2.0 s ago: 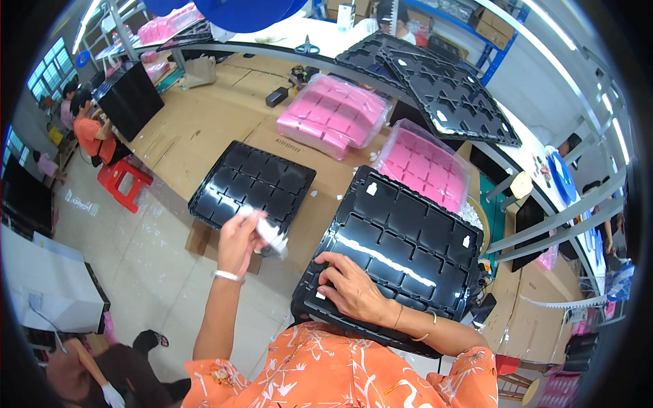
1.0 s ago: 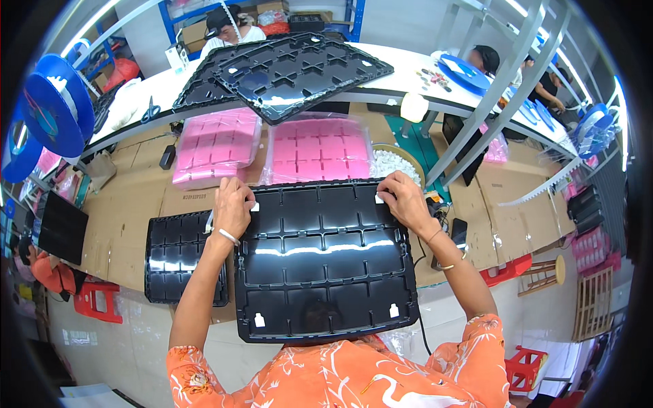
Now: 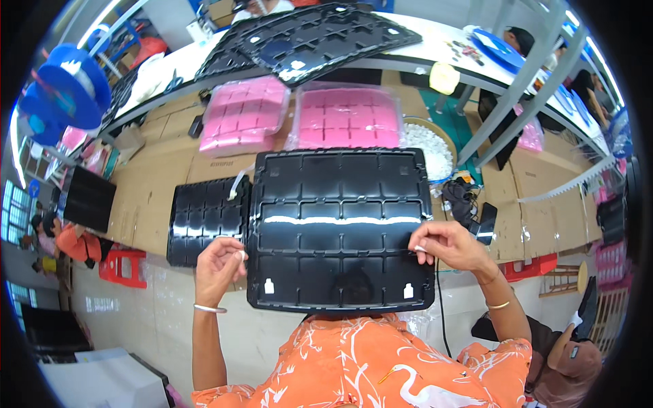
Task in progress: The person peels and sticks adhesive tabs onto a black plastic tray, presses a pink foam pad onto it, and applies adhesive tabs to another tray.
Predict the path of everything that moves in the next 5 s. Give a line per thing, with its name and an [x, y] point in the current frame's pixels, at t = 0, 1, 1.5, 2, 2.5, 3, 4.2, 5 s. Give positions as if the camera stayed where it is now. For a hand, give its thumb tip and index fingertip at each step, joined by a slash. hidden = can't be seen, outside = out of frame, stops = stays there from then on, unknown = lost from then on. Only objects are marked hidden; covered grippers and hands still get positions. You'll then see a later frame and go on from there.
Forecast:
pink foam pad: [347, 120] [347, 120] [347, 120] [347, 120] [347, 120] [345, 123] [342, 140] [342, 216]
small white tab backing paper: [269, 287] [268, 285] [268, 289] [362, 221] hidden hidden hidden hidden
small white tab backing paper: [408, 291] [406, 289] [406, 291] [364, 222] hidden hidden hidden hidden
left hand: [240, 253]/[240, 249] [260, 277]/[262, 278] [263, 288]/[265, 287] [364, 204]/[362, 201] [388, 125]/[392, 120] [295, 148]/[295, 145] [272, 153]/[271, 148] [263, 261]/[267, 258]
right hand: [420, 242]/[414, 245] [410, 286]/[414, 283] [408, 291]/[410, 287] [370, 218]/[371, 216] [442, 141]/[442, 138] [388, 154]/[386, 150] [408, 151]/[408, 148] [404, 275]/[406, 267]

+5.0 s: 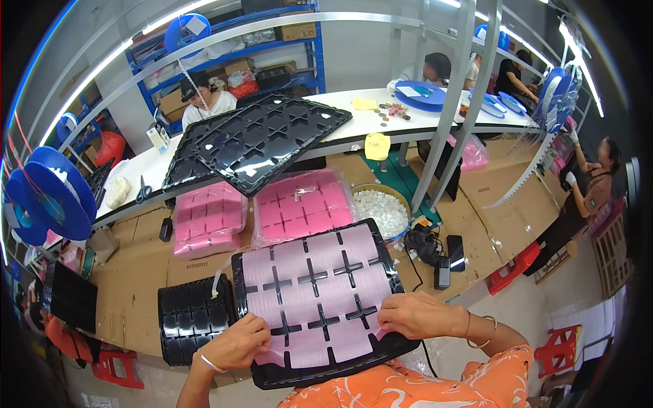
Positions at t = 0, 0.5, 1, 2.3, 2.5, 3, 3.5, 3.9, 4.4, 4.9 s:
black plastic tray: [321, 303] [321, 303] [321, 303] [320, 302] [322, 307] [325, 307] [300, 300] [160, 318] [198, 327] [196, 323]
pink foam pad: [318, 298] [321, 301] [327, 304] [342, 293] [340, 294] [304, 304] [227, 329] hidden hidden hidden
left hand: [260, 349]/[264, 346] [266, 356]/[269, 350] [266, 304]/[255, 275] [267, 353]/[241, 326] [273, 375]/[245, 339] [277, 379]/[242, 335] [245, 376]/[246, 362] [191, 377]/[187, 374] [226, 357]/[217, 366] [219, 309]/[205, 305]
right hand: [386, 329]/[386, 322] [388, 328]/[389, 321] [346, 278]/[351, 249] [382, 330]/[400, 279] [399, 340]/[408, 287] [413, 340]/[410, 284] [399, 329]/[388, 258] [325, 323]/[309, 306] [325, 330]/[310, 319] [323, 332]/[307, 319]

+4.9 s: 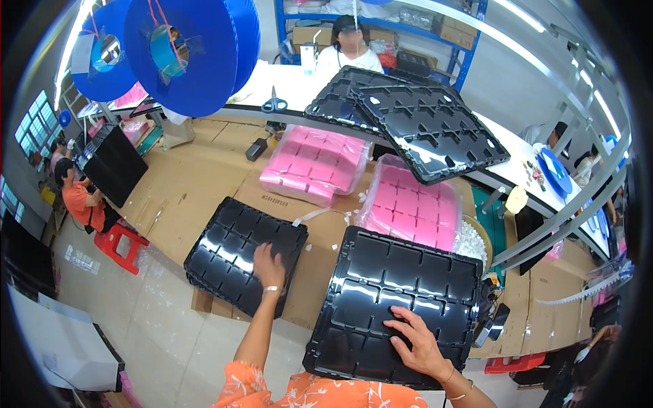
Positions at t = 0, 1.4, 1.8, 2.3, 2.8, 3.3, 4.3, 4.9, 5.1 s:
black plastic tray: [243, 255] [241, 259] [256, 254] [249, 259] stops
short white adhesive tab strip: [308, 216] [335, 245] [306, 216] [293, 227] [281, 225] [292, 234] [308, 314] [327, 308] [338, 324]
left hand: [279, 257]/[266, 245] [233, 290]/[216, 291] [273, 310]/[250, 308] [257, 308]/[236, 307] [202, 276]/[185, 280] [201, 275]/[189, 274] [278, 301]/[299, 312] [259, 330]/[260, 332] [293, 328]/[296, 317]
right hand: [394, 341]/[390, 323] [343, 234]/[323, 224] [312, 211]/[307, 202] [305, 229]/[302, 221] [295, 222]/[280, 215] [311, 229]/[292, 219] [303, 314]/[278, 298] [360, 319]/[348, 308] [353, 327]/[341, 319]

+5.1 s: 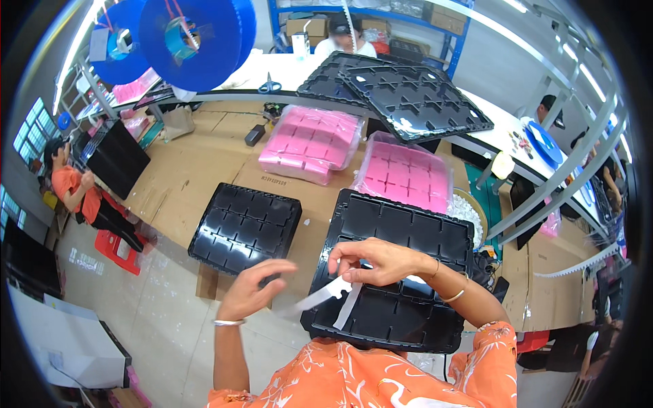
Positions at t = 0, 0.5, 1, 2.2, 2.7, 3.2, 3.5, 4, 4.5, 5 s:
short white adhesive tab strip: [335, 289] [292, 271] [308, 280] [277, 291] [274, 296] [282, 288] [280, 285] [297, 267] [309, 257] [286, 276]
white adhesive tab: hidden hidden hidden [355, 211] [359, 211] [357, 211] [357, 205] [338, 256] [343, 254] [332, 276]
left hand: [289, 284]/[292, 274] [295, 285]/[294, 275] [316, 287]/[304, 262] [288, 292]/[283, 286] [294, 292]/[286, 287] [303, 285]/[296, 277] [299, 282]/[293, 276] [330, 260]/[333, 260] [338, 262]/[341, 262] [327, 280]/[325, 283]
right hand: [346, 278]/[335, 270] [321, 264]/[322, 261] [312, 269]/[315, 268] [364, 210]/[364, 205] [364, 207]/[366, 204] [360, 206]/[364, 203] [361, 203]/[358, 200] [347, 252]/[342, 248] [347, 258]/[347, 244] [348, 265]/[348, 251]

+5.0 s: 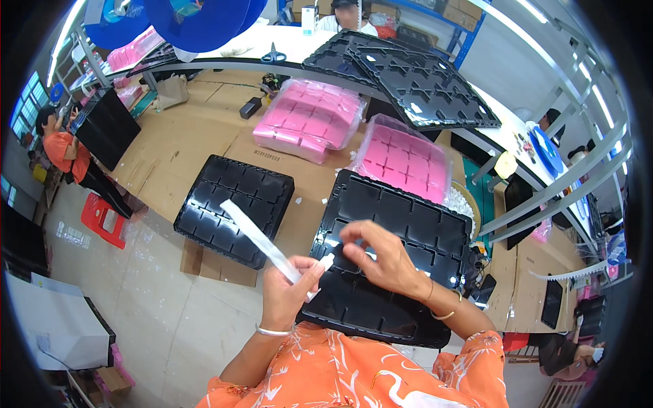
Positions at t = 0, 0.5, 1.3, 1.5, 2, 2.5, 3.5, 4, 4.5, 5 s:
short white adhesive tab strip: [278, 258] [231, 283] [244, 288] [256, 288] [309, 280] [372, 280] [353, 276] [345, 274] [351, 289] [373, 309]
white adhesive tab: [326, 261] [323, 306] stops
left hand: [321, 265]/[319, 268] [264, 281]/[256, 270] [277, 301]/[265, 267] [291, 302]/[278, 266] [326, 292]/[319, 260] [371, 335]/[400, 325] [372, 262]/[368, 268] [325, 275]/[323, 285] [338, 287]/[338, 287] [369, 303]/[367, 301]
right hand: [345, 251]/[346, 236] [327, 304]/[334, 300] [312, 291]/[311, 280] [305, 301]/[305, 291] [348, 293]/[351, 292] [382, 287]/[379, 279] [394, 276]/[395, 272] [432, 336]/[438, 336] [426, 330]/[433, 324] [389, 307]/[392, 292]

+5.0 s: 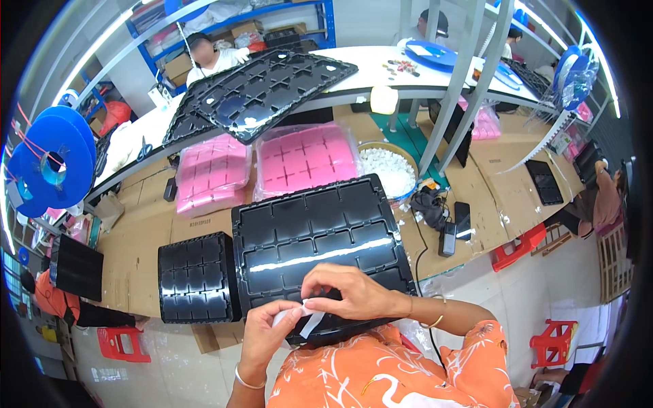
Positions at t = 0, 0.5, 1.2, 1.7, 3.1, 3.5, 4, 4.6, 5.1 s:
short white adhesive tab strip: [304, 314] [251, 318] [165, 275] [400, 133] hidden hidden hidden hidden hidden
white adhesive tab: [307, 304] [357, 215] [357, 203] [357, 195] stops
long white adhesive tab strip: hidden hidden hidden hidden hidden hidden [119, 208] [128, 245] [137, 249]
blue tape reel: [56, 161] [56, 161] [56, 161] [56, 161] hidden hidden [20, 201] [27, 183] [29, 200]
left hand: [299, 310]/[301, 308] [229, 327]/[231, 326] [163, 283]/[167, 279] [333, 169]/[337, 161] [302, 109]/[309, 103] [177, 259]/[181, 246] [191, 244]/[211, 254] [188, 269]/[218, 298] [203, 278]/[223, 272]
right hand: [313, 307]/[310, 292] [358, 214]/[361, 212] [335, 202]/[333, 173] [403, 142]/[399, 128] [240, 254]/[232, 249] [212, 249]/[200, 226] [222, 246]/[208, 220] [213, 245]/[216, 248] [225, 262]/[220, 260]

